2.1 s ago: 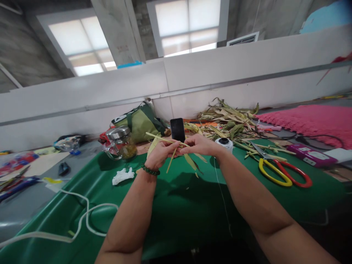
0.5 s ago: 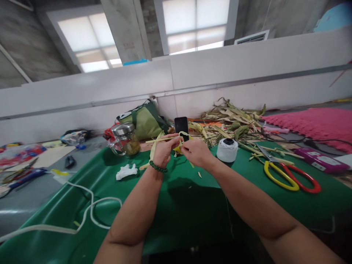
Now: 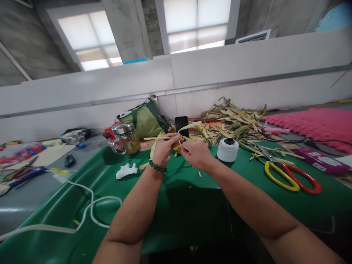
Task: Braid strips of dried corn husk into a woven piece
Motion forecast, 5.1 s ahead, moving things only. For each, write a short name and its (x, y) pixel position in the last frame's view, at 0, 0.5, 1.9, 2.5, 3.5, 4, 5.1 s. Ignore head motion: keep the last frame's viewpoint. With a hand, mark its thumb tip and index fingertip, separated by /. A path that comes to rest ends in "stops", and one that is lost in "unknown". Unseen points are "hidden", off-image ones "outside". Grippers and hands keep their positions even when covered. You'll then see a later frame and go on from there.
braid of pale corn husk strips: (179, 137) (183, 141) (187, 143) (187, 145) (184, 144) (179, 136) (168, 135)
left hand: (182, 134)/(178, 135) (188, 140)/(186, 139) (194, 150)/(195, 154) (194, 151)/(192, 153) (189, 145)/(187, 146) (182, 133)/(180, 133) (170, 130)/(167, 132)
right hand: (179, 147)/(183, 154) (185, 136)/(185, 140) (186, 139)/(187, 142) (185, 139)/(187, 143) (186, 139)/(187, 142) (180, 139)/(187, 143) (175, 155)/(182, 163)

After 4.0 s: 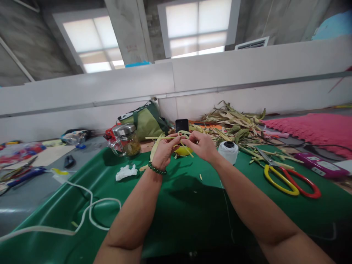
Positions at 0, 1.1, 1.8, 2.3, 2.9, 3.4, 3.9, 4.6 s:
braid of pale corn husk strips: (180, 138) (169, 137) (168, 135) (179, 140) (181, 140) (182, 139) (183, 143) (181, 145)
left hand: (182, 136)/(181, 135) (171, 132)/(168, 134) (172, 134)/(168, 133) (185, 143)/(184, 146) (183, 141)/(185, 140) (184, 140)/(183, 136) (185, 144)/(185, 142) (185, 144)/(184, 143)
right hand: (181, 142)/(187, 145) (175, 157)/(182, 166) (174, 158)/(178, 165) (177, 145)/(181, 140) (183, 140)/(184, 141) (183, 143)/(183, 146) (184, 143)/(187, 143) (191, 136)/(186, 139)

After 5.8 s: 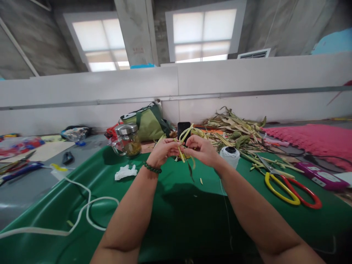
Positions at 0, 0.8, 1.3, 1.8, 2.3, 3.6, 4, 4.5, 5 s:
left hand: (183, 144)/(182, 145) (188, 150)/(188, 150) (190, 146)/(185, 154) (192, 146)/(189, 153) (192, 145)/(187, 149) (187, 146)/(182, 143) (189, 147)/(185, 145) (187, 148)/(185, 143) (189, 149)/(188, 144)
right hand: (182, 151)/(186, 148) (186, 144)/(189, 151) (188, 150)/(190, 152) (188, 139)/(188, 147) (187, 143)/(184, 143) (185, 148)/(186, 151) (189, 147)/(190, 151) (188, 147)/(188, 149) (187, 145)/(188, 146)

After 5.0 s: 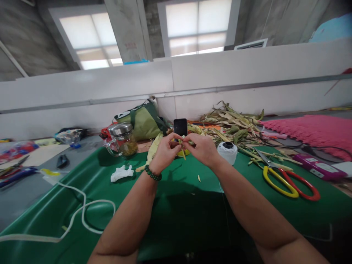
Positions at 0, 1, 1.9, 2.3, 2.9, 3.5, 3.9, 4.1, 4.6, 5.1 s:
braid of pale corn husk strips: (181, 143) (182, 143) (183, 145) (185, 147) (185, 149) (188, 148) (189, 144) (189, 145) (187, 145) (181, 144)
left hand: (184, 147)/(183, 142) (186, 144)/(180, 136) (185, 148)/(188, 151) (184, 151)/(189, 153) (186, 150)/(188, 152) (192, 151)/(191, 152) (192, 150)/(191, 148) (192, 151)/(190, 149) (194, 149)/(191, 148) (185, 143)/(181, 146)
right hand: (183, 143)/(184, 144) (183, 140)/(184, 142) (181, 143)/(183, 145) (183, 145)/(185, 148) (185, 145)/(184, 148) (201, 121)/(197, 133) (193, 126)/(196, 135) (196, 124)/(198, 133) (196, 124)/(196, 130) (189, 138)/(189, 142)

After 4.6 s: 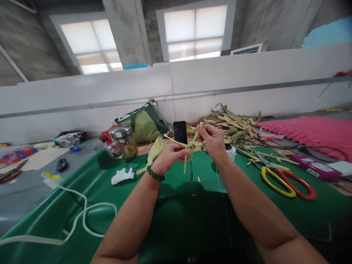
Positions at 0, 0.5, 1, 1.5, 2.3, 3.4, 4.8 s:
braid of pale corn husk strips: (188, 147) (182, 146) (177, 141) (174, 139) (184, 145) (181, 144) (187, 150)
left hand: (195, 151)/(191, 150) (186, 145)/(182, 147) (183, 141)/(180, 143) (179, 138)/(175, 138) (190, 148)/(189, 155) (186, 146)/(187, 144) (192, 154)/(189, 158)
right hand: (196, 126)/(196, 132) (189, 140)/(189, 144) (175, 151)/(185, 160) (176, 147)/(185, 155) (184, 140)/(188, 147) (182, 145)/(182, 142) (185, 144)/(186, 148)

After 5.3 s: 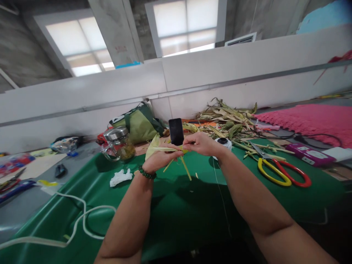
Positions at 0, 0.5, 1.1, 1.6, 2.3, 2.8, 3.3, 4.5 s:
braid of pale corn husk strips: (179, 150) (174, 143) (174, 141) (167, 136) (166, 136) (172, 139) (172, 140) (176, 145)
left hand: (184, 153)/(183, 154) (179, 145)/(178, 143) (177, 139)/(175, 141) (170, 135)/(169, 135) (169, 134)/(168, 133) (176, 142)/(174, 136) (174, 140)/(172, 139) (178, 147)/(178, 145)
right hand: (182, 147)/(184, 151) (179, 143)/(181, 144) (182, 143)/(183, 145) (183, 134)/(184, 138) (166, 153)/(173, 161) (180, 134)/(181, 135) (177, 144)/(179, 148) (179, 143)/(180, 146)

